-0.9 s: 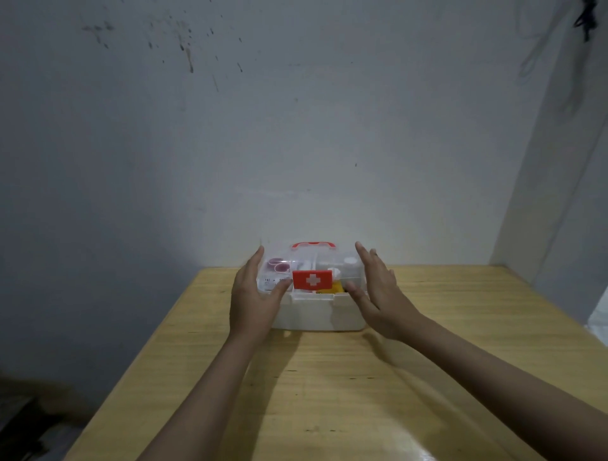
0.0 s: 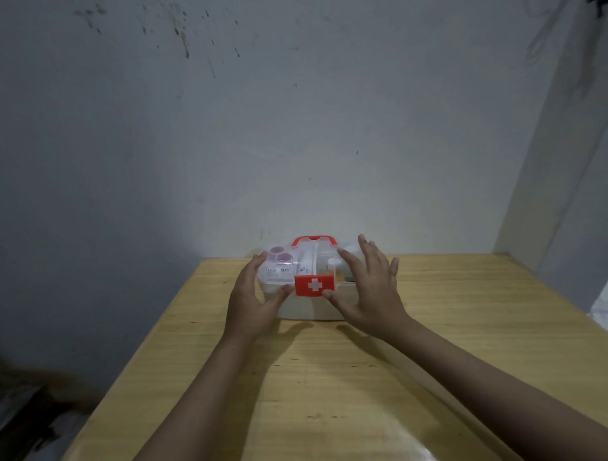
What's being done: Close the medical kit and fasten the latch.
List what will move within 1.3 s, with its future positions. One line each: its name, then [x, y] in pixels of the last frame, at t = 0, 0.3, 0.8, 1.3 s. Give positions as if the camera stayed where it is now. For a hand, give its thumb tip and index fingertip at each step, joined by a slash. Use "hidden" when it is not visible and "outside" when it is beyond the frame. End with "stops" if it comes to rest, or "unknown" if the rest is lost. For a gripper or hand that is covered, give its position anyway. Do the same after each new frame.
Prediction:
clear and white medical kit with red latch: [313, 279] [314, 280] [313, 279] [316, 253]
left hand: [293, 286]/[266, 252] [288, 280]/[266, 253] [288, 280]/[267, 254] [297, 252]/[279, 232]
right hand: [323, 288]/[339, 247] [315, 288]/[329, 258] [317, 286]/[331, 258] [320, 257]/[332, 234]

